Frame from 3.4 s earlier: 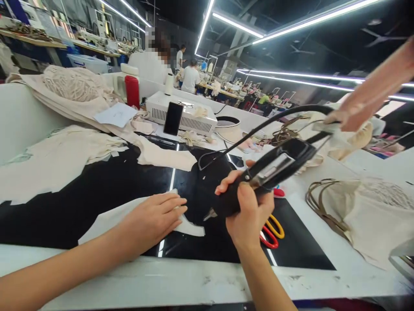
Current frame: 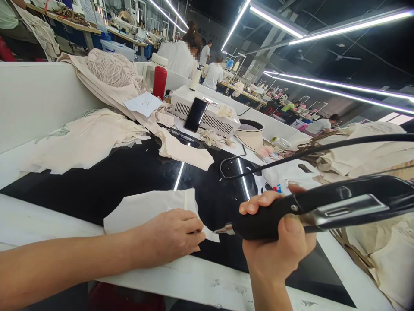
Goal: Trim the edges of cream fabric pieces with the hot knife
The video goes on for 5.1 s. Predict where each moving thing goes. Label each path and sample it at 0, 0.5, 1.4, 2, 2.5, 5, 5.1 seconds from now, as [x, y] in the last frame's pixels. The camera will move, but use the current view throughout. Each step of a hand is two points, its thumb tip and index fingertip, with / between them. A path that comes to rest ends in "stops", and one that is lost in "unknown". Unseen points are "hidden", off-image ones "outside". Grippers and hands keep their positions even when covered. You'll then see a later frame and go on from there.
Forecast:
black electric hot knife: [317, 209] [298, 201] [319, 217] [329, 222] [320, 222] [306, 191] [303, 192]
cream fabric piece: [154, 210] [155, 210] [153, 209] [152, 209] [152, 207] [195, 225] [187, 226]
left hand: [199, 246]/[197, 242] [199, 245]/[197, 242] [199, 248]/[195, 241] [198, 246]/[193, 242] [199, 245]/[194, 241] [190, 227]/[185, 231] [186, 220]/[178, 225]
right hand: [281, 207]/[292, 190] [260, 198]/[273, 183] [283, 217]/[290, 196] [293, 223]/[299, 201] [281, 219]/[293, 201] [276, 189]/[276, 185] [276, 188]/[276, 187]

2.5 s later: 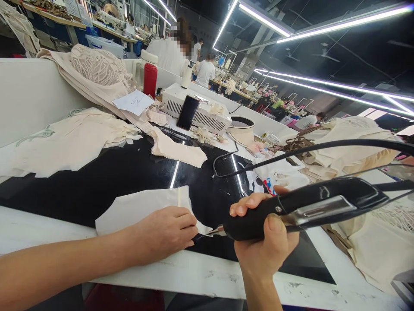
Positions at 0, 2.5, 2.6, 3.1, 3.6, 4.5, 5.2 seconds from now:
black electric hot knife: [299, 209] [289, 182] [286, 183] [282, 180] [267, 175] [268, 181] [268, 186]
cream fabric piece: [146, 206] [189, 221] [182, 223] [173, 226] [170, 226] stops
left hand: [193, 240]/[189, 236] [184, 223]/[179, 227] [180, 216]/[172, 222] [193, 224]/[203, 210] [192, 226]/[197, 213] [191, 227]/[197, 213] [190, 233]/[199, 212]
right hand: [265, 209]/[276, 192] [262, 181]/[262, 178] [262, 180]/[262, 180] [259, 180]/[259, 179] [246, 176]/[248, 174] [244, 182]/[246, 180] [244, 191]/[241, 183]

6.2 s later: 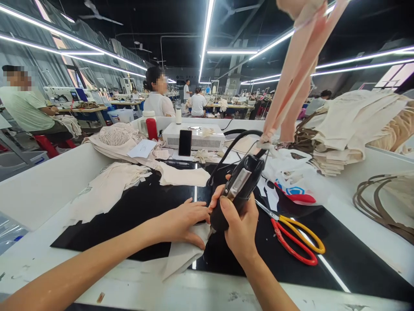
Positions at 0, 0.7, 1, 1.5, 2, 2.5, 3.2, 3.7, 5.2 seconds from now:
black electric hot knife: [237, 190] [243, 189] [241, 191] [254, 202] [251, 200] [240, 195] [212, 167] [212, 168] [227, 179]
cream fabric piece: [185, 249] [185, 238] [180, 237] [178, 240] [175, 243] [174, 248] [172, 248] hidden [177, 249]
left hand: [204, 250]/[209, 228] [178, 235]/[190, 240] [182, 220]/[193, 220] [192, 221]/[196, 221] [189, 224]/[192, 224] [185, 225]/[184, 228] [182, 222]/[187, 228] unknown
right hand: [219, 195]/[222, 190] [223, 194]/[229, 188] [220, 198]/[227, 184] [230, 207]/[237, 190] [230, 208]/[235, 190] [221, 200]/[230, 185] [196, 173]/[206, 164] [197, 174]/[206, 165] [208, 187]/[217, 176]

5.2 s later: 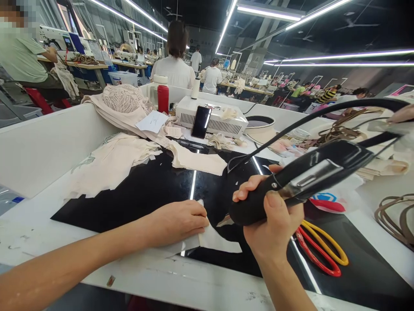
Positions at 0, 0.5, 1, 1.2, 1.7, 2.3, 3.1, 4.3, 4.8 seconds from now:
black electric hot knife: [298, 182] [279, 177] [286, 182] [287, 186] [355, 211] [380, 226] [340, 207] [300, 198] [327, 192]
cream fabric piece: [191, 239] [189, 240] [189, 241] [189, 242] [188, 237] [181, 225] [178, 223] [157, 236] [160, 266]
left hand: [208, 229]/[206, 230] [206, 230]/[204, 231] [206, 230]/[204, 232] [205, 230]/[204, 231] [210, 237]/[211, 234] [213, 248]/[216, 247] [209, 244]/[214, 245] [213, 241]/[214, 231] [202, 226]/[205, 223]
right hand: [264, 188]/[271, 174] [250, 182]/[259, 167] [250, 184]/[260, 170] [252, 190]/[262, 173] [296, 206]/[302, 185] [297, 216]/[303, 193] [272, 200]/[279, 182] [259, 193]/[270, 177] unknown

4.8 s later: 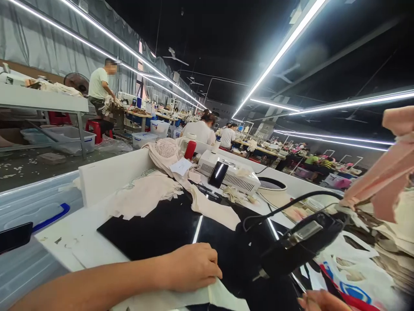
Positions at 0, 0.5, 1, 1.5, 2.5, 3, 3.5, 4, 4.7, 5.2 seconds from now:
cream fabric piece: [188, 296] [206, 290] [209, 290] [206, 251] [215, 209] [211, 207] [218, 212] stops
cream fabric piece: hidden hidden hidden hidden hidden hidden [149, 192] [147, 189] [196, 234] [202, 238]
left hand: [216, 282]/[218, 281] [222, 254]/[219, 253] [213, 226]/[202, 238] [204, 207]/[190, 212] [202, 192]/[198, 191] [188, 185]/[184, 182] [153, 177]/[150, 173] [155, 167]/[153, 164] [210, 222]/[210, 218] [209, 242]/[200, 231]

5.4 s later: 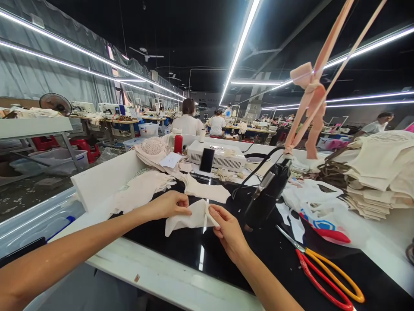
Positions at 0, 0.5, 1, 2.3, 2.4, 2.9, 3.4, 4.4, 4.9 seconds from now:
cream fabric piece: [191, 217] [194, 225] [187, 221] [180, 233] [181, 236] [186, 257] [183, 233] [182, 224] [184, 223]
left hand: [193, 215]/[184, 212] [205, 206]/[199, 214] [202, 203]/[198, 209] [197, 215]/[191, 222] [198, 218]/[192, 225] [207, 241]/[197, 252] [172, 218]/[173, 220] [193, 242]/[202, 237] [192, 245]/[202, 242]
right hand: [208, 207]/[207, 208] [205, 211]/[203, 209] [203, 220]/[198, 229] [195, 243]/[202, 258] [197, 249]/[203, 263] [216, 231]/[210, 237] [207, 217]/[207, 221] [207, 230]/[198, 231] unknown

